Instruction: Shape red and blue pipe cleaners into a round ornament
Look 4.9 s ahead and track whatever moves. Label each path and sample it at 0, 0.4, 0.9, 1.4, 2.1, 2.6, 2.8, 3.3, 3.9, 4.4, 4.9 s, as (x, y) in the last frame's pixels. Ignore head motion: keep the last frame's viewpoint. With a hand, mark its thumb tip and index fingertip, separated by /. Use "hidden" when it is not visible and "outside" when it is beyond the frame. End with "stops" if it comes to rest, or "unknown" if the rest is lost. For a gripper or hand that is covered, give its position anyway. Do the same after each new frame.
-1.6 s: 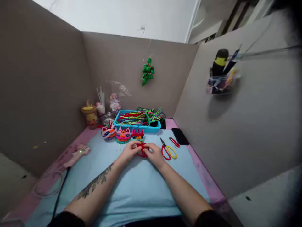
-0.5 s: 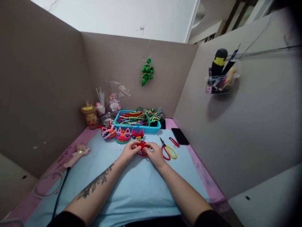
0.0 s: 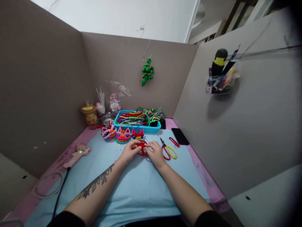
left hand: (142, 147)/(141, 144) (143, 148)/(142, 144) (143, 148)/(143, 144) (142, 149)/(143, 145) (143, 148)/(143, 145) (141, 145)/(140, 142) (140, 144)/(138, 141) (140, 144)/(137, 138) (143, 147)/(140, 140) stops

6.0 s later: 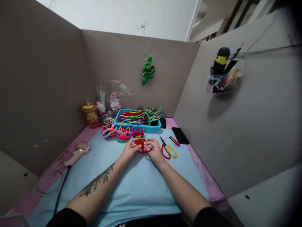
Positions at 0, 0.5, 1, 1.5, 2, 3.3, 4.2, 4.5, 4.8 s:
right hand: (146, 146)/(145, 146) (145, 147)/(145, 149) (145, 148)/(145, 143) (143, 148)/(143, 147) (142, 151)/(142, 146) (144, 149)/(143, 147) (146, 145)/(147, 146) (144, 146)/(147, 149) (144, 148)/(146, 149)

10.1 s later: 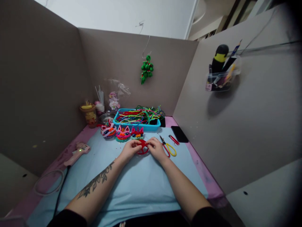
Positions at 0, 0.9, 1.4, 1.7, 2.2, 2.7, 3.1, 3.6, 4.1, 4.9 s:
red round pipe cleaner ornament: (143, 147) (143, 144) (142, 144) (139, 137) (145, 106) (143, 111) stops
left hand: (143, 146)/(141, 144) (143, 145)/(141, 143) (143, 146)/(142, 144) (139, 138)/(137, 137) (144, 108)/(143, 107) (143, 111)/(141, 110) (143, 110)/(142, 110) (143, 111)/(143, 111) (144, 111)/(142, 110) (144, 111)/(141, 110)
right hand: (149, 145)/(145, 144) (147, 143)/(147, 142) (146, 141)/(148, 144) (142, 135)/(144, 137) (147, 107)/(149, 110) (146, 111)/(146, 114) (147, 110)/(147, 113) stops

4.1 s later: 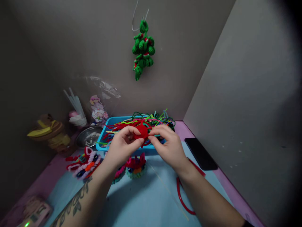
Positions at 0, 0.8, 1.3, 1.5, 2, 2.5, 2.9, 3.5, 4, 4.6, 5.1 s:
red round pipe cleaner ornament: (143, 133) (141, 133) (141, 132) (141, 131) (142, 131) (143, 134) (138, 130) (142, 134) (147, 140) (145, 132) (145, 133)
left hand: (144, 140)/(140, 136) (143, 138)/(137, 137) (142, 137)/(135, 135) (142, 137)/(136, 135) (144, 138)/(137, 136) (144, 140)/(138, 137) (139, 133)/(132, 132) (144, 140)/(141, 137) (149, 147)/(144, 142) (143, 137)/(139, 131) (144, 137)/(141, 129)
right hand: (151, 136)/(149, 137) (150, 136)/(147, 138) (152, 136)/(148, 136) (151, 136)/(147, 136) (150, 135)/(147, 135) (149, 137)/(146, 139) (143, 148)/(143, 139) (148, 141)/(147, 146) (155, 129)/(156, 131) (150, 134)/(151, 137) (150, 134)/(152, 140)

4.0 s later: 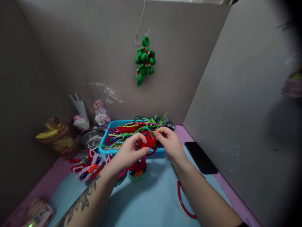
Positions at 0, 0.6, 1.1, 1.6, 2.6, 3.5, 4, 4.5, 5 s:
red round pipe cleaner ornament: (149, 143) (147, 135) (147, 136) (145, 132) (146, 132) (148, 136) (150, 141) stops
left hand: (151, 149)/(146, 144) (145, 139)/(141, 134) (146, 140)/(143, 132) (143, 135)/(136, 128) (144, 137)/(136, 131) (146, 139)/(141, 131) (149, 142)/(144, 133) (147, 142)/(141, 132) (145, 141)/(141, 132)
right hand: (156, 132)/(157, 134) (151, 137)/(153, 139) (151, 137)/(153, 142) (148, 139)/(149, 143) (152, 135)/(151, 139) (153, 137)/(154, 141) (154, 135)/(156, 138) (154, 136)/(152, 138) (152, 140)/(153, 145)

